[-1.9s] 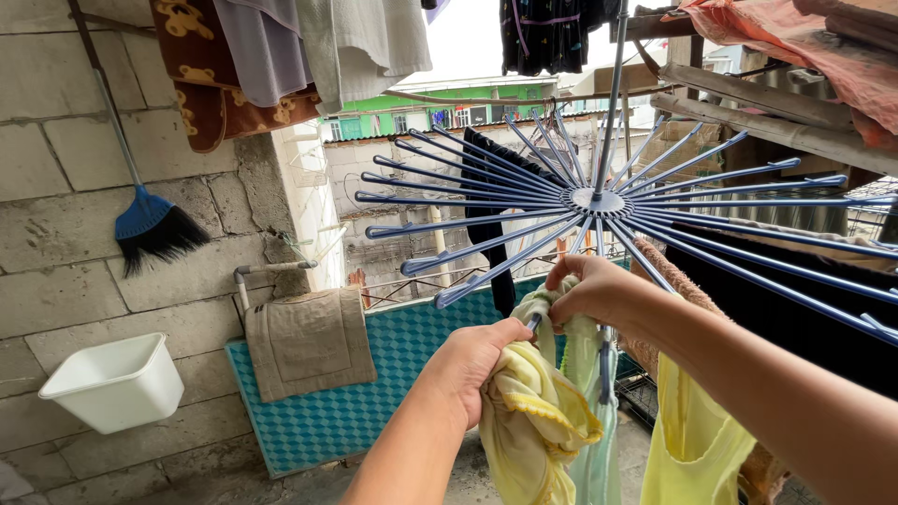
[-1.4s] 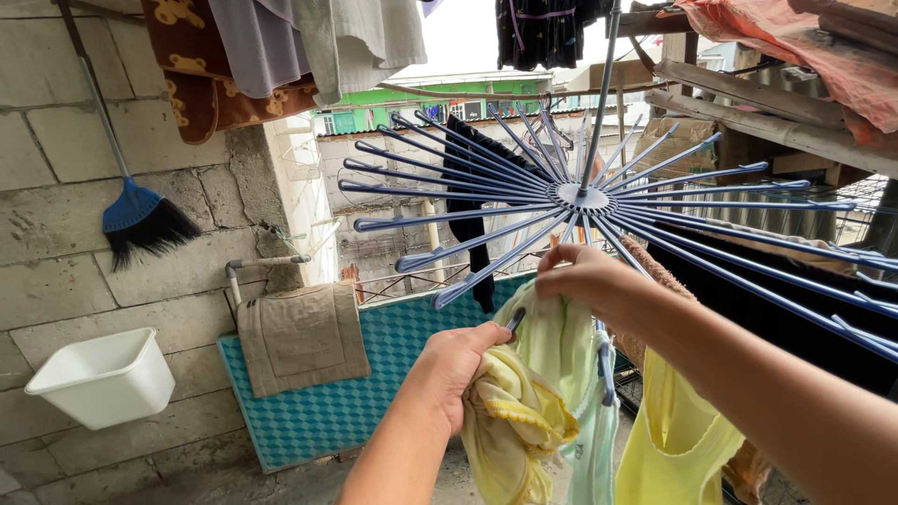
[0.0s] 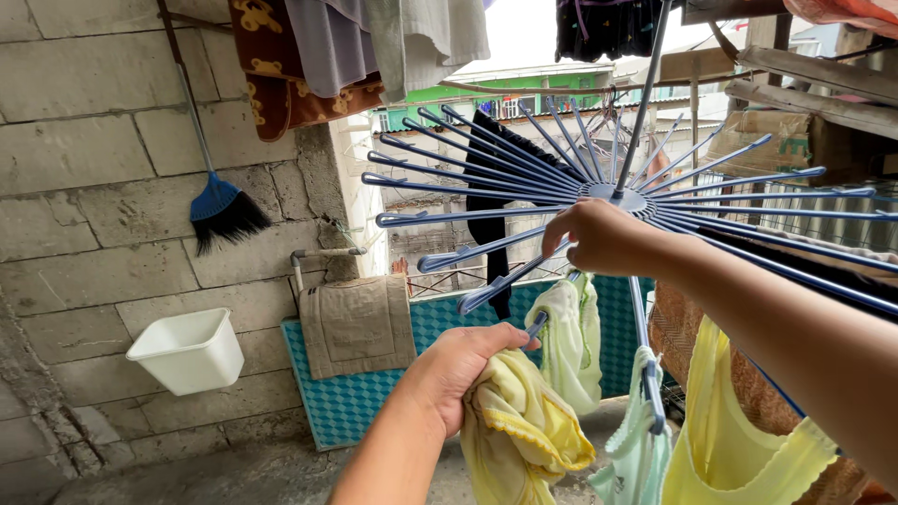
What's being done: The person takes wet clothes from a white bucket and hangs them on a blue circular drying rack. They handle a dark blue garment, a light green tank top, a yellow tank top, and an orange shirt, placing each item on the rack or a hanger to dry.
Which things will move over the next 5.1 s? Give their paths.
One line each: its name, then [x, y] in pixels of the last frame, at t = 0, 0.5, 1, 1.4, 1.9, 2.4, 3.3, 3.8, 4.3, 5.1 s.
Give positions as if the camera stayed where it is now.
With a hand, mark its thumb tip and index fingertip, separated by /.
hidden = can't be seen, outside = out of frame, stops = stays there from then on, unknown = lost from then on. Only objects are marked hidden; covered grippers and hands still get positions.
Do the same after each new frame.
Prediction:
light green tank top: [570, 337] [569, 349] [572, 344] [579, 350] [735, 421] stops
yellow underwear: [519, 426] [523, 428] [522, 432] [524, 434] [527, 407] [743, 377] outside [884, 457] [733, 448] [687, 456]
blue circular drying rack: [613, 198] [631, 198] [627, 201] [612, 201] [638, 192] stops
left hand: [519, 332]/[530, 346] [517, 322]/[517, 334] [523, 333]/[527, 352] [529, 340]/[531, 358] [522, 313]/[499, 316] [730, 326]/[708, 289] [748, 304]/[750, 280] [772, 337]/[731, 337] [619, 342]/[588, 327] [600, 369]/[587, 365]
right hand: [573, 256]/[547, 256] [534, 352]/[518, 338] [595, 279]/[594, 268] [590, 260]/[578, 268] [613, 277]/[603, 273] [804, 314]/[784, 311] outside outside [896, 395]/[861, 380] [742, 350]/[719, 341]

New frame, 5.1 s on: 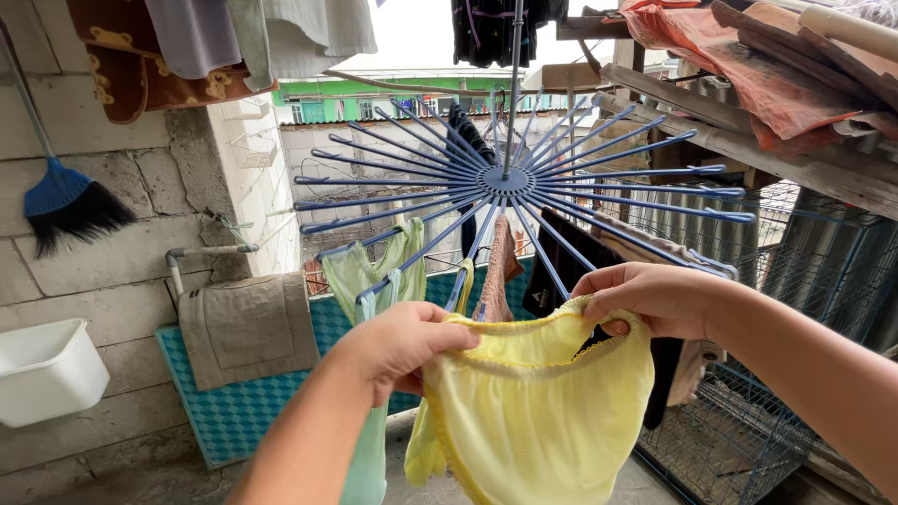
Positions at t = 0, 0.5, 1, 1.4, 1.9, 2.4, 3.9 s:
yellow underwear: [540, 410] [548, 392] [555, 373] [529, 376] [468, 369] [437, 330] [502, 374]
blue circular drying rack: [505, 180] [505, 180] [505, 180] [509, 186] [459, 189] [486, 189] [528, 189]
left hand: [468, 340]/[462, 338] [504, 341]/[507, 301] [505, 335]/[519, 333] [506, 325]/[483, 272] [431, 295]/[405, 302] [382, 285]/[443, 280] [499, 349]/[491, 323]
right hand: [585, 317]/[572, 311] [569, 319]/[552, 316] [573, 298]/[556, 295] [521, 308]/[494, 295] [449, 312]/[431, 299] [471, 304]/[457, 294] [508, 285]/[500, 274]

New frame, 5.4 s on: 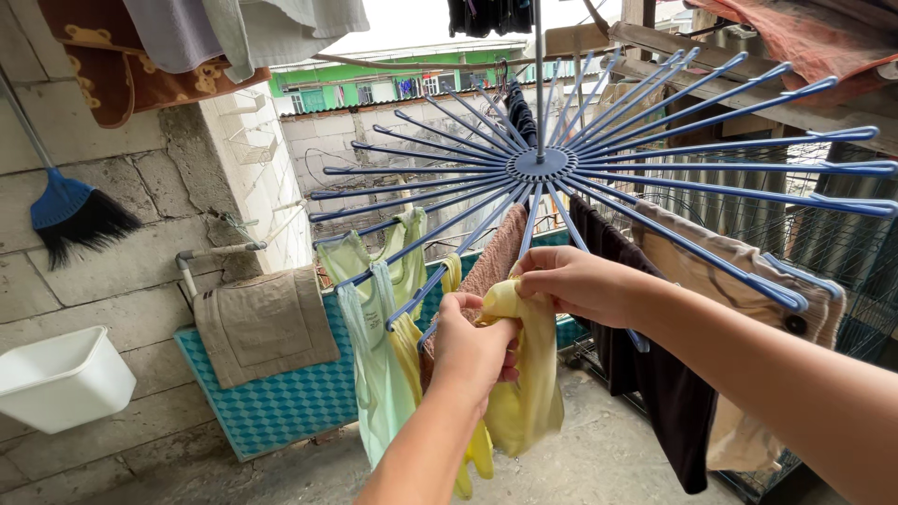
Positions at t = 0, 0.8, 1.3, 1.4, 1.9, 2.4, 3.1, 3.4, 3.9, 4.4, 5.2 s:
yellow underwear: [526, 365] [540, 325] [513, 323] [511, 328] [525, 296] [545, 306] [546, 329] [536, 333] [538, 292] [516, 350] [583, 304]
blue circular drying rack: [540, 163] [554, 163] [515, 165] [511, 167] [514, 168] [552, 166] [562, 169] [549, 175] [526, 171] [525, 171] [549, 161]
left hand: [520, 320]/[486, 305] [526, 322]/[507, 311] [512, 322]/[502, 296] [513, 321]/[509, 304] [497, 325]/[504, 323] [495, 342]/[499, 344] [508, 337]/[511, 338] [509, 340]/[510, 341] [506, 350]/[504, 353] [520, 351]/[501, 368] [441, 368]/[430, 367]
right hand: [525, 287]/[518, 282] [536, 272]/[529, 266] [540, 249]/[535, 245] [527, 254]/[521, 248] [509, 197]/[505, 214] [531, 209]/[527, 206] [537, 236]/[540, 237] [537, 238]/[543, 249] [531, 195]/[521, 190] [534, 301]/[522, 291] [459, 365]/[462, 333]

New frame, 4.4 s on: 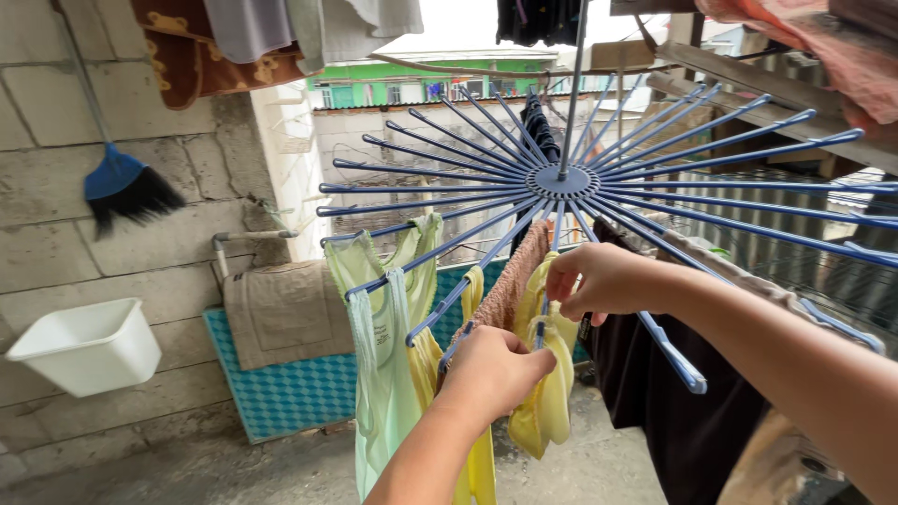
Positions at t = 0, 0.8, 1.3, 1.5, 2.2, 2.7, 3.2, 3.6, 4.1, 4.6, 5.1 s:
yellow underwear: [544, 358] [619, 318] stops
orange shirt: hidden hidden hidden hidden outside outside outside outside [208, 378] [160, 403] [165, 413]
left hand: [550, 359]/[528, 375] [468, 369]/[454, 367] [293, 360]/[314, 382] [284, 375]/[301, 406] [325, 496]/[333, 499] outside outside [300, 447]/[300, 441] [230, 298]/[239, 285] [233, 314]/[244, 305] [159, 259]/[156, 248]
right hand: [566, 311]/[553, 300] [486, 368]/[491, 336] [394, 406]/[417, 376] [379, 433]/[407, 400] outside/[445, 494] outside outside outside/[413, 502] [345, 437]/[366, 424] [372, 341]/[366, 351] [357, 300]/[353, 305]

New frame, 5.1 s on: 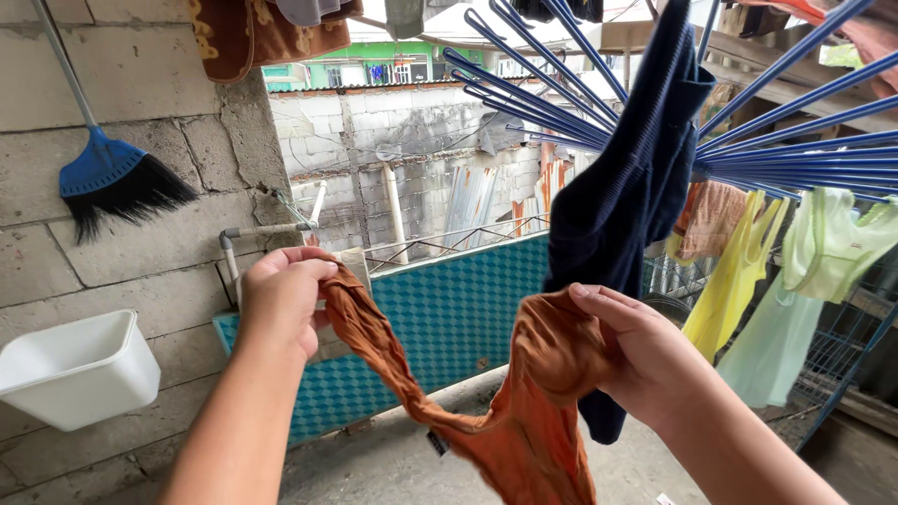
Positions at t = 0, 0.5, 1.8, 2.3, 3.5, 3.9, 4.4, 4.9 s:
orange shirt: [519, 407] [493, 346] [465, 405] [437, 411] [474, 386] [441, 406] [435, 416] [452, 355]
left hand: [330, 267]/[325, 257] [486, 434]/[488, 391] [423, 291]/[436, 252] [362, 283]/[366, 248] [423, 322]/[391, 271] [425, 247]/[426, 252] [345, 299]/[346, 299] [357, 268]/[365, 270]
right hand: [580, 289]/[565, 294] [547, 247]/[518, 214] [494, 443]/[496, 435] [524, 385]/[527, 376] [556, 275]/[553, 241] [561, 377]/[563, 336] [496, 329]/[497, 320] [524, 289]/[522, 281]

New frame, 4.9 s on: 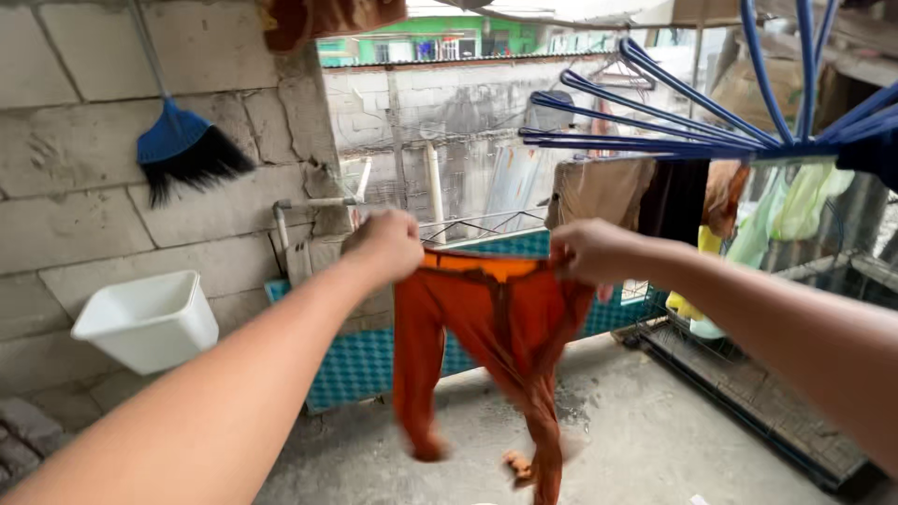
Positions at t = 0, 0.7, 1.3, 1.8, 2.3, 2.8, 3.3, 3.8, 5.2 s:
orange shirt: [491, 330] [511, 344] [540, 316] [544, 348] [483, 336] [484, 350] [550, 389] [610, 442] hidden
left hand: [404, 247]/[411, 250] [451, 271]/[465, 257] [487, 207]/[490, 207] [508, 211]/[509, 215] [422, 224]/[414, 224] [505, 277]/[505, 284] [574, 305]/[591, 292] [642, 346]/[661, 359] unknown
right hand: [564, 276]/[562, 269] [575, 253]/[578, 255] [625, 225]/[620, 239] [569, 303]/[559, 288] [513, 265]/[513, 263] [514, 255]/[519, 249] [591, 292]/[591, 308] [658, 344]/[663, 356] unknown

